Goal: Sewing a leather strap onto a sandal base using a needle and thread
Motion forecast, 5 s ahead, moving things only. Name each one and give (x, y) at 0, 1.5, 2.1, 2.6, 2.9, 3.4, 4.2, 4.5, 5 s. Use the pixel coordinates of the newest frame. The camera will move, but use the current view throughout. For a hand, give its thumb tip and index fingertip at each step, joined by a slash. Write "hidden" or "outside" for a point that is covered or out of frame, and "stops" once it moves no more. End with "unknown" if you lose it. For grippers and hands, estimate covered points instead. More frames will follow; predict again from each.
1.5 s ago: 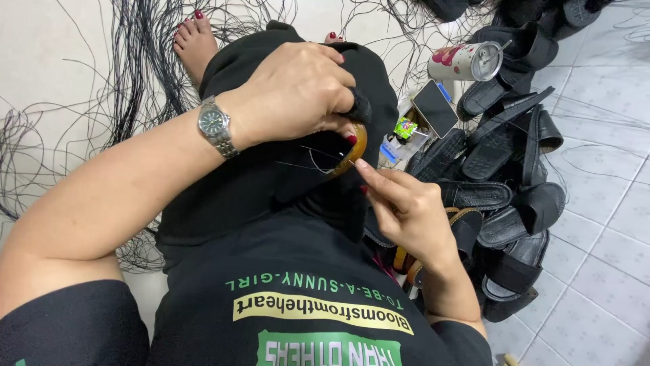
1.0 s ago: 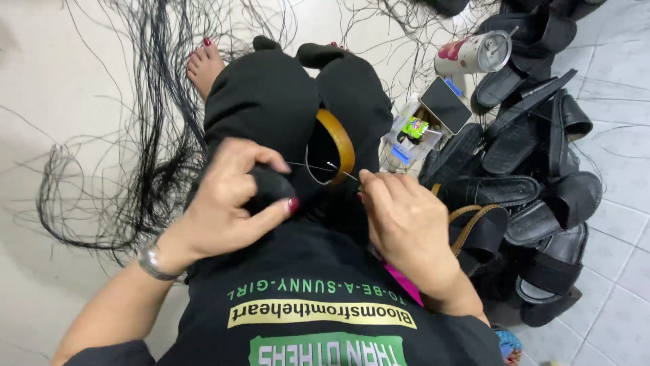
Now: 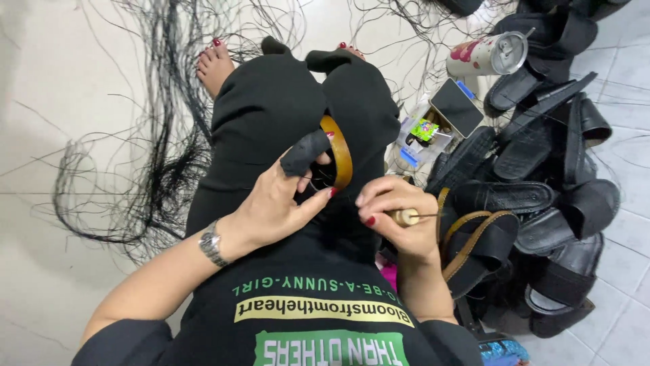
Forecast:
wooden-handled sewing awl: (408, 217) (636, 232) (372, 201) (375, 190) (379, 189) (387, 189) (356, 175) (343, 161) (360, 171)
black sewing thread: (345, 198) (295, 167) (325, 185) (330, 177) (311, 188) (288, 167) (304, 167) (304, 167) (326, 167)
left hand: (332, 190)/(330, 159) (139, 105)/(128, 96) (309, 171)/(279, 188) (322, 149)/(287, 166) (269, 168)/(252, 153) (244, 124)/(211, 91) (340, 145)/(316, 129) (333, 139)/(317, 118) (303, 208)/(309, 194)
right hand: (362, 219)/(364, 216) (612, 205)/(624, 198) (339, 189)/(340, 194) (343, 181)/(341, 187) (356, 282)/(331, 270) (380, 196)/(354, 168) (382, 199)/(359, 172) (369, 190)/(352, 163) (365, 185)/(366, 167)

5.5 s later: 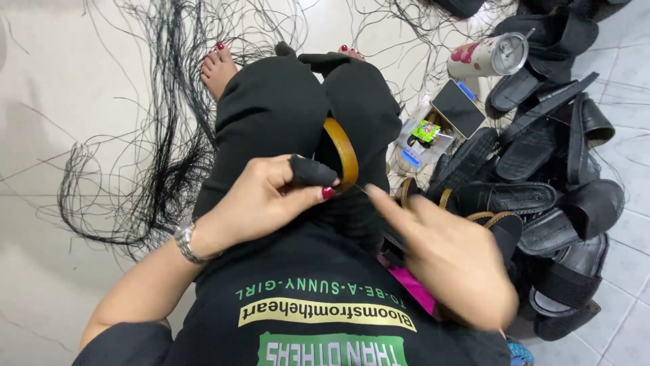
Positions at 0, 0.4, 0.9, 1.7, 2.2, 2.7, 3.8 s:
black sandal with tan sole: (336, 157) (343, 158) (348, 150) (348, 150) (325, 120) (330, 144) (330, 144)
wooden-handled sewing awl: (364, 190) (406, 208) hidden hidden (345, 152) (374, 188) (361, 296)
black sewing thread: (342, 190) (357, 185) (333, 181) (327, 149) (327, 149) (330, 180) (277, 220)
left hand: (326, 199)/(331, 188) (332, 184)/(333, 155) (313, 197)/(310, 188) (305, 239)/(295, 233) (313, 187)/(303, 186) (314, 205)/(291, 206) (251, 160)/(239, 157)
right hand: (417, 229)/(386, 192) (366, 213)/(368, 213) (385, 217)/(368, 205) (373, 131)/(384, 111) (342, 138)/(341, 106) (343, 181)/(346, 176) (367, 269)/(339, 265)

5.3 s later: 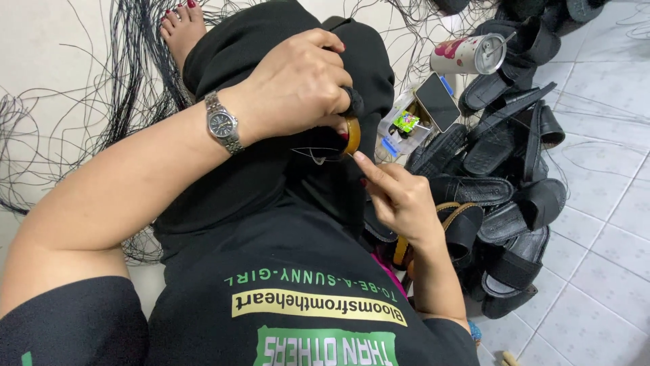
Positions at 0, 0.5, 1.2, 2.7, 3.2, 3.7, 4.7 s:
black sandal with tan sole: (334, 140) (342, 116) stops
wooden-handled sewing awl: (352, 156) (359, 160) (351, 156) (345, 200) (597, 208) (371, 164) (385, 164)
black sewing thread: (310, 149) (335, 145) (336, 155) (314, 166) (291, 133) (333, 145) (278, 145)
left hand: (339, 123)/(330, 105) (337, 152)/(307, 149) (323, 166)/(322, 157) (306, 181)/(294, 184) (133, 69)/(116, 41) (324, 125)/(291, 147) (58, 41)/(37, 52)
right hand: (373, 185)/(358, 156) (362, 173)/(365, 148) (373, 170)/(359, 151) (325, 176)/(316, 166) (584, 176)/(614, 179) (340, 146)/(340, 154) (373, 174)/(351, 145)

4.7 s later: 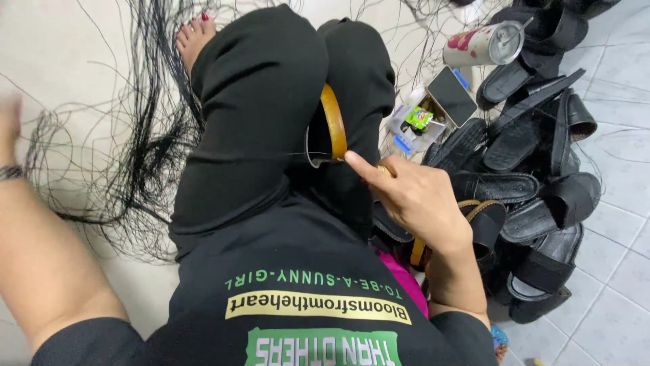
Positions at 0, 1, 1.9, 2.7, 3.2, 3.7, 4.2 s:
black sandal with tan sole: (326, 128) (326, 136) (336, 116) (338, 125) (339, 122) (347, 122) (346, 113)
wooden-handled sewing awl: (384, 170) (348, 147) (356, 153) (398, 185) (393, 171) (412, 172) (559, 162)
black sewing thread: (284, 155) (310, 147) (328, 146) (352, 167) (356, 166) (361, 169) (298, 137)
left hand: (79, 64)/(62, 75) (333, 116)/(321, 106) (325, 185)/(326, 177) (333, 157)/(337, 137) (333, 154)/(331, 134) (328, 168)/(323, 160) (42, 64)/(41, 71)
right hand: (374, 180)/(350, 152) (373, 174)/(350, 145) (357, 164)/(360, 150) (364, 186)/(364, 173) (356, 180)/(361, 181) (393, 176)/(385, 178) (587, 145)/(601, 150)

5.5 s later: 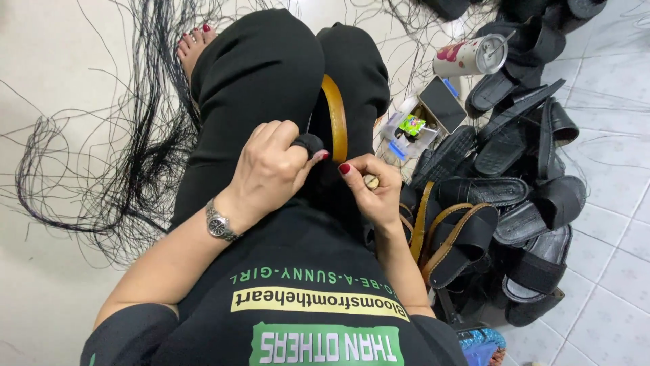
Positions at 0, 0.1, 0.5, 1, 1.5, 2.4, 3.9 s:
black sandal with tan sole: (329, 122) (329, 122) (329, 122) (329, 122) (326, 131) (324, 136) (336, 128)
wooden-handled sewing awl: (371, 181) (373, 182) (374, 193) (378, 172) (378, 175) (341, 148) (390, 199)
black sewing thread: (331, 163) (334, 164) (331, 165) (278, 150) (313, 157) (313, 157) (358, 187)
left hand: (326, 145)/(293, 164) (331, 145)/(297, 163) (327, 145)/(293, 159) (62, 124)/(42, 112) (321, 124)/(310, 122) (335, 117)/(327, 112) (332, 166)/(329, 152)
right hand: (343, 164)/(340, 172) (346, 161)/(342, 171) (345, 181)/(342, 181) (375, 187)/(356, 156) (372, 184)/(349, 150) (363, 177)/(346, 148) (354, 197)/(359, 190)

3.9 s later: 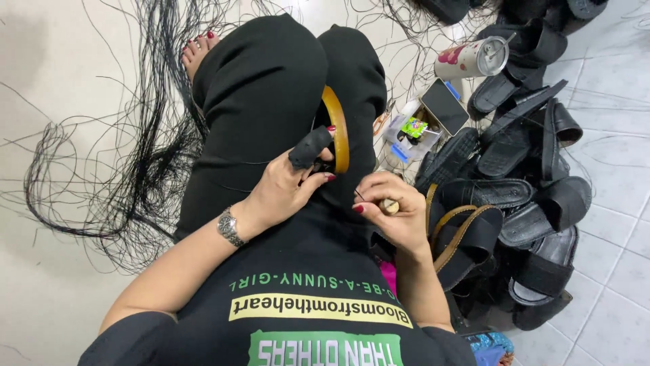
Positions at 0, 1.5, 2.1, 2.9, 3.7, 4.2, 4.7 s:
black sandal with tan sole: (333, 134) (330, 128) (330, 128) (330, 128) (332, 148) (332, 149) (327, 144)
wooden-handled sewing awl: (389, 205) (569, 192) (367, 189) (362, 265) (379, 177) (344, 160) (334, 151)
black sewing thread: (356, 193) (283, 145) (330, 173) (271, 191) (311, 166) (311, 166) (318, 169)
left hand: (329, 172)/(327, 158) (71, 101)/(57, 107) (322, 161)/(291, 177) (231, 133)/(211, 136) (325, 124)/(315, 131) (335, 108)/(324, 121) (332, 99)/(323, 113)
right hand: (353, 203)/(357, 196) (616, 179)/(626, 175) (338, 181)/(339, 187) (381, 249)/(346, 242) (370, 189)/(347, 162) (367, 185)/(349, 155) (358, 182)/(338, 153)

